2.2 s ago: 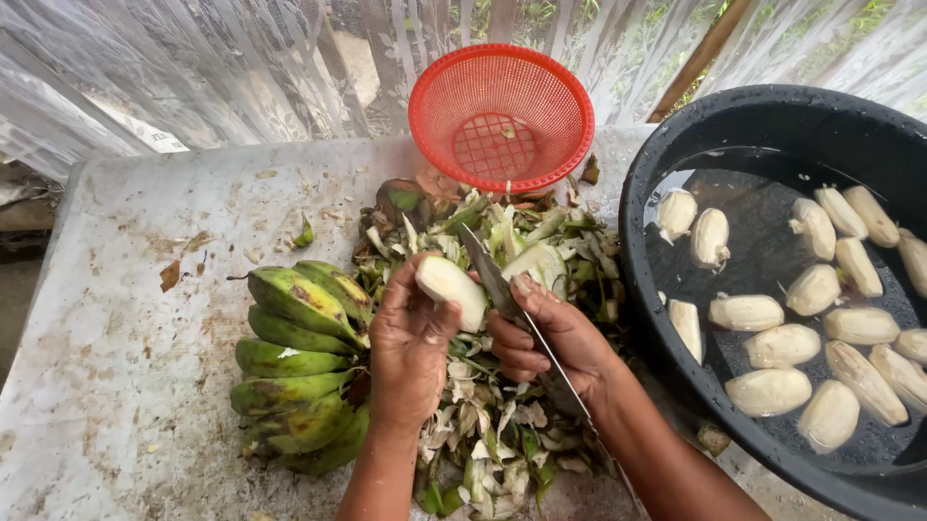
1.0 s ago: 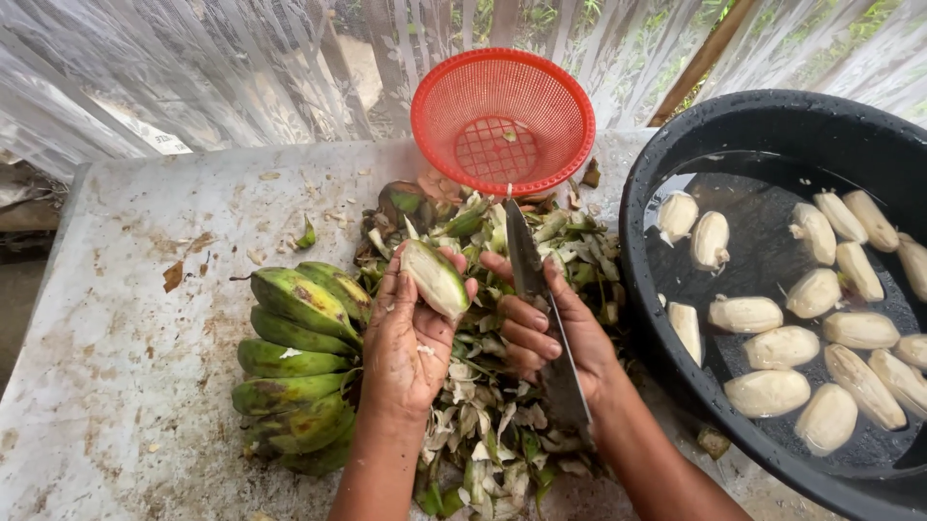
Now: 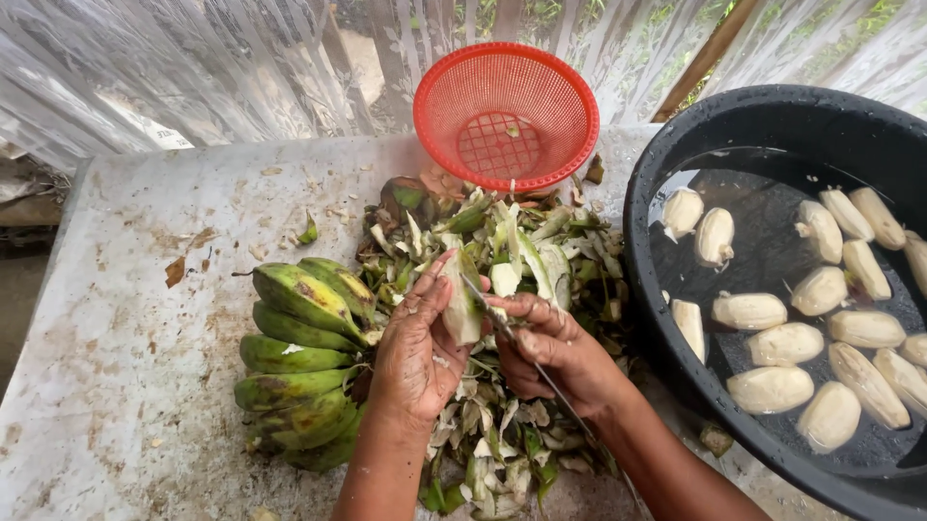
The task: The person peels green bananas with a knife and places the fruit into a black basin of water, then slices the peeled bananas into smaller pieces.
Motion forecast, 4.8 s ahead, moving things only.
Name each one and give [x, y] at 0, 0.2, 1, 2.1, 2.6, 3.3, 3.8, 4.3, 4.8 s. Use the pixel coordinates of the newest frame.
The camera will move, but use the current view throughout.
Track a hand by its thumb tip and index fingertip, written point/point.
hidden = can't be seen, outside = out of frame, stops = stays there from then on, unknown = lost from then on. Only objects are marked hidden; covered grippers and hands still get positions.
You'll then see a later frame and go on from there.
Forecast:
kitchen knife: [521, 352] [496, 349] [530, 346] [528, 317] [522, 350] [551, 303] [499, 332] [541, 329] [506, 350]
peeled banana: [459, 297] [452, 291] [451, 291] [486, 301] [458, 283] [448, 291] [453, 284] [446, 282] [459, 288]
left hand: [437, 283]/[456, 252] [433, 282]/[452, 252] [431, 283]/[437, 241] [493, 320]/[489, 285] [469, 305]/[457, 263] [436, 307]/[431, 262] [442, 304]/[429, 264] [420, 284]/[424, 244] [429, 281]/[445, 248]
right hand: [534, 338]/[495, 314] [488, 379]/[476, 290] [521, 327]/[496, 265] [539, 296]/[510, 288] [508, 334]/[489, 275] [559, 270]/[508, 253] [495, 347]/[487, 281] [526, 340]/[508, 267] [495, 385]/[485, 290]

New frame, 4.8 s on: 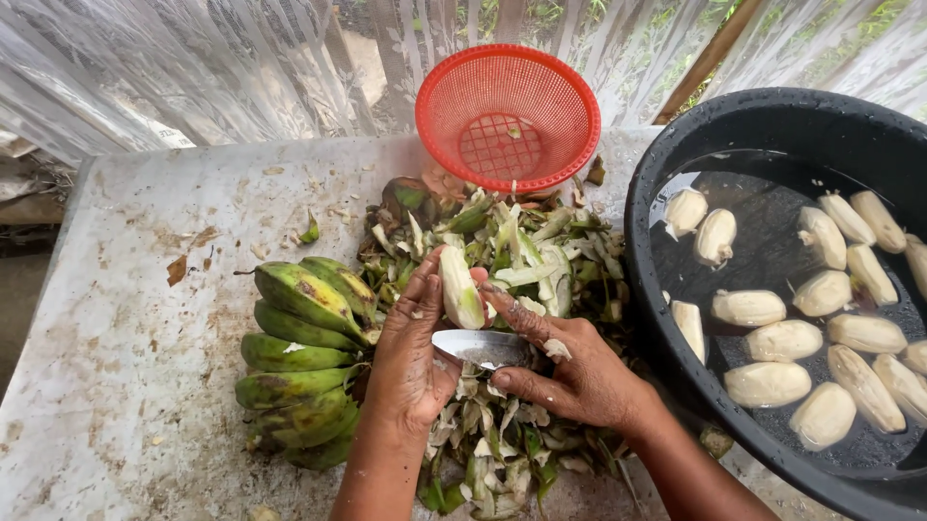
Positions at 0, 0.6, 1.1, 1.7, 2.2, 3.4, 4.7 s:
kitchen knife: [507, 350] [514, 351] [561, 322] [501, 292] [505, 308] [506, 298] [495, 335]
peeled banana: [461, 288] [474, 301] [460, 313] [453, 309] [457, 295] stops
left hand: [431, 281]/[447, 248] [448, 294]/[465, 266] [429, 284]/[476, 267] [440, 269]/[466, 261] [431, 274]/[460, 248] [440, 275]/[453, 249] [431, 277]/[450, 249]
right hand: [496, 385]/[487, 290] [511, 383]/[493, 292] [546, 299]/[516, 274] [505, 307]/[505, 300] [516, 324]/[508, 327] [514, 318]/[520, 315] [498, 349]/[507, 339]

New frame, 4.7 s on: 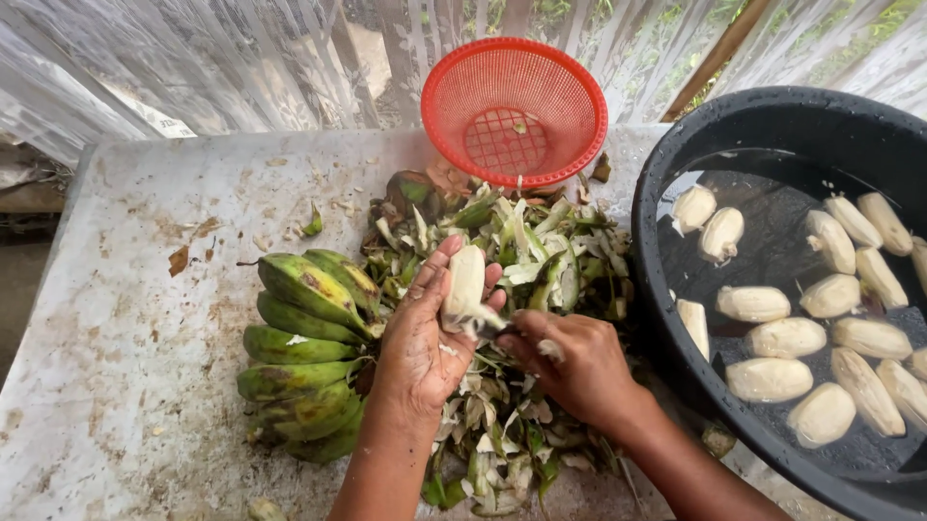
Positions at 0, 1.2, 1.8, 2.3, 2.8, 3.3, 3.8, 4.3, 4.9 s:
kitchen knife: [501, 327] [530, 265] [519, 269] [514, 285] [501, 310] [513, 295] [508, 287] [510, 284] [512, 291]
peeled banana: [463, 288] [465, 293] [459, 292] [456, 304] [453, 310] [454, 298] [460, 313] [464, 313] [469, 319]
left hand: [438, 269]/[457, 241] [447, 277]/[468, 245] [447, 275]/[462, 236] [451, 291]/[462, 244] [441, 276]/[451, 247] [439, 281]/[454, 254] [454, 291]/[464, 262] [454, 289]/[466, 264] [461, 299]/[473, 266]
right hand: [504, 342]/[513, 332] [532, 281]/[543, 281] [529, 286]/[532, 287] [519, 302]/[526, 304] [510, 327]/[513, 322] [523, 309]/[521, 319] [514, 302]/[521, 295] [516, 304]/[523, 299] [519, 312]/[523, 312]

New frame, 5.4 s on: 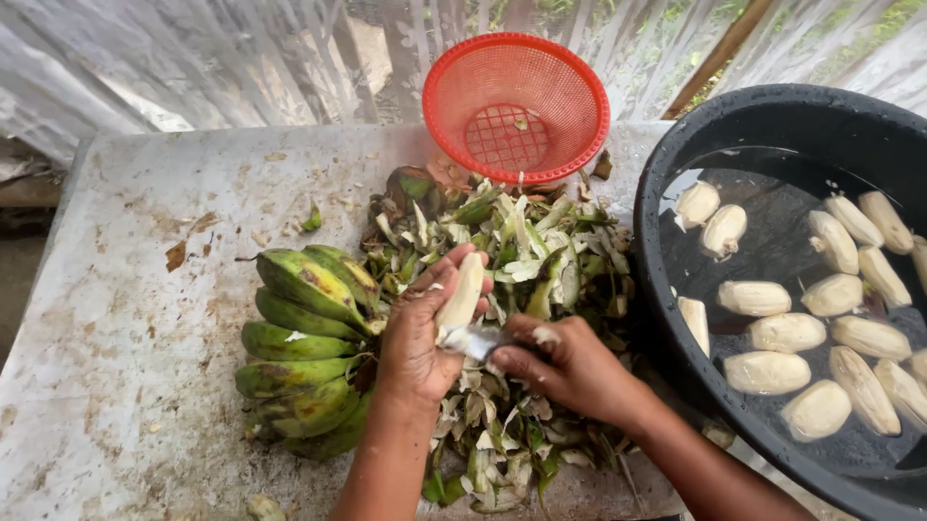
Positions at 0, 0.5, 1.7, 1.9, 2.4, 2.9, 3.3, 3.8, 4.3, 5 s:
kitchen knife: [490, 344] [483, 343] [511, 304] [508, 295] [511, 309] [493, 337] [500, 324] [532, 313] [534, 273] [533, 265]
peeled banana: [461, 297] [467, 291] [470, 297] [467, 297] [472, 295] [470, 290] [470, 290] [474, 261] [480, 295] [468, 287]
left hand: [449, 273]/[465, 250] [457, 276]/[467, 243] [461, 272]/[471, 244] [457, 273]/[467, 245] [461, 270]/[467, 244] [459, 269]/[464, 241] [459, 269]/[467, 243] [448, 256]/[458, 238] [460, 269]/[484, 245] [442, 260]/[473, 242]
right hand: [497, 355]/[500, 355] [493, 353]/[497, 357] [521, 315]/[521, 325] [512, 317]/[520, 309] [516, 331]/[524, 323] [504, 351]/[503, 349] [506, 342]/[525, 329] [538, 318]/[528, 332] [533, 289]/[542, 280] [539, 286]/[541, 288]

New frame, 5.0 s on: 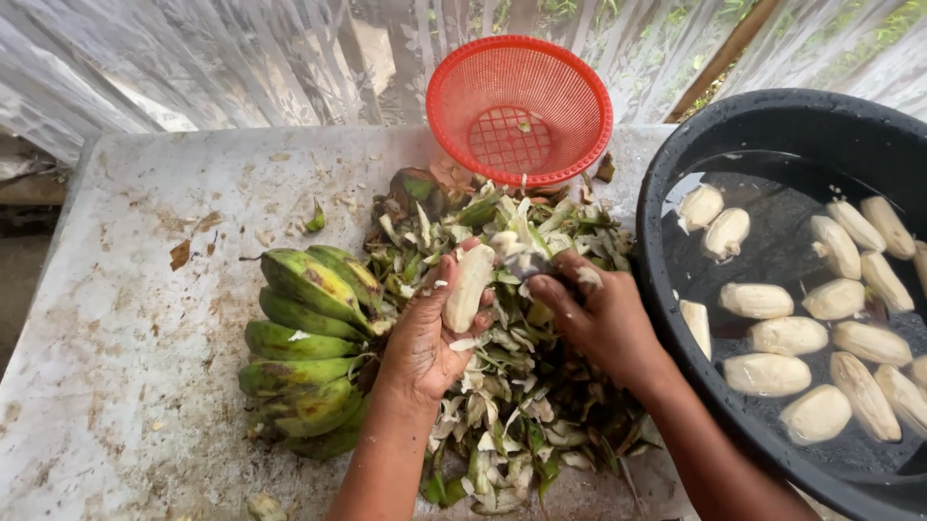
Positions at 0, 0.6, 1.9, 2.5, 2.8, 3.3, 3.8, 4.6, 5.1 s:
kitchen knife: [533, 266] [526, 267] [533, 305] [563, 314] [559, 319] [588, 327] [913, 370] [344, 236] [339, 244]
peeled banana: [468, 288] [475, 293] [479, 282] [486, 296] [499, 304] [538, 317] [920, 278] [738, 274] [738, 274]
left hand: [442, 262]/[473, 243] [455, 277]/[476, 248] [475, 298]/[458, 242] [489, 322]/[466, 261] [507, 323]/[492, 268] [535, 340]/[516, 285] [409, 279]/[412, 268] [348, 297]/[313, 277] [339, 304]/[312, 291]
right hand: [538, 287]/[541, 289] [532, 286]/[542, 281] [541, 319]/[538, 315] [552, 334]/[537, 281] [559, 343]/[538, 276] [597, 323]/[547, 281] [905, 321]/outside [340, 275]/[348, 259] [334, 283]/[344, 254]

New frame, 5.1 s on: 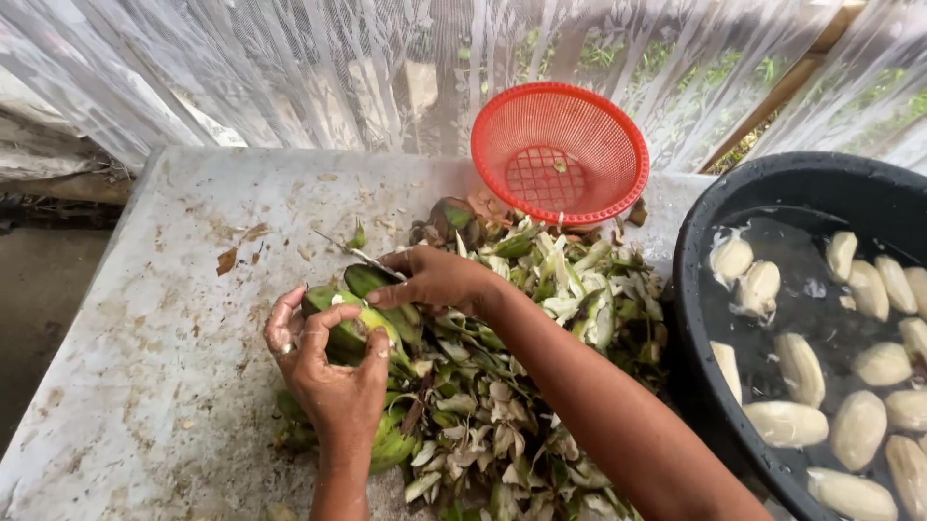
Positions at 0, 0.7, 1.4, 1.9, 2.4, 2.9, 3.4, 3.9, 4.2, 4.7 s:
kitchen knife: [380, 266] [551, 373] [569, 346] [546, 355] [572, 350] [606, 335] [537, 340] [537, 348] [540, 344] [561, 338]
unpeeled green banana: [382, 295] [520, 367] [536, 320] [542, 325] [545, 336] [486, 304] [528, 300] [528, 305] [540, 304] [530, 307]
left hand: [377, 325]/[356, 311] [363, 303]/[341, 286] [531, 359]/[517, 295] [530, 369]/[527, 294] [537, 363]/[527, 305] [438, 305]/[443, 280] [483, 306]/[504, 307] [489, 323]/[495, 306] [489, 318]/[510, 312] [487, 317]/[495, 304]
right hand: [374, 304]/[382, 275] [511, 388]/[540, 349] [586, 374]/[574, 331] [561, 381]/[551, 324] [581, 337]/[566, 331] [643, 284]/[559, 277] [539, 369]/[545, 296] [540, 383]/[548, 298] [543, 372]/[551, 297] [564, 328]/[560, 315]

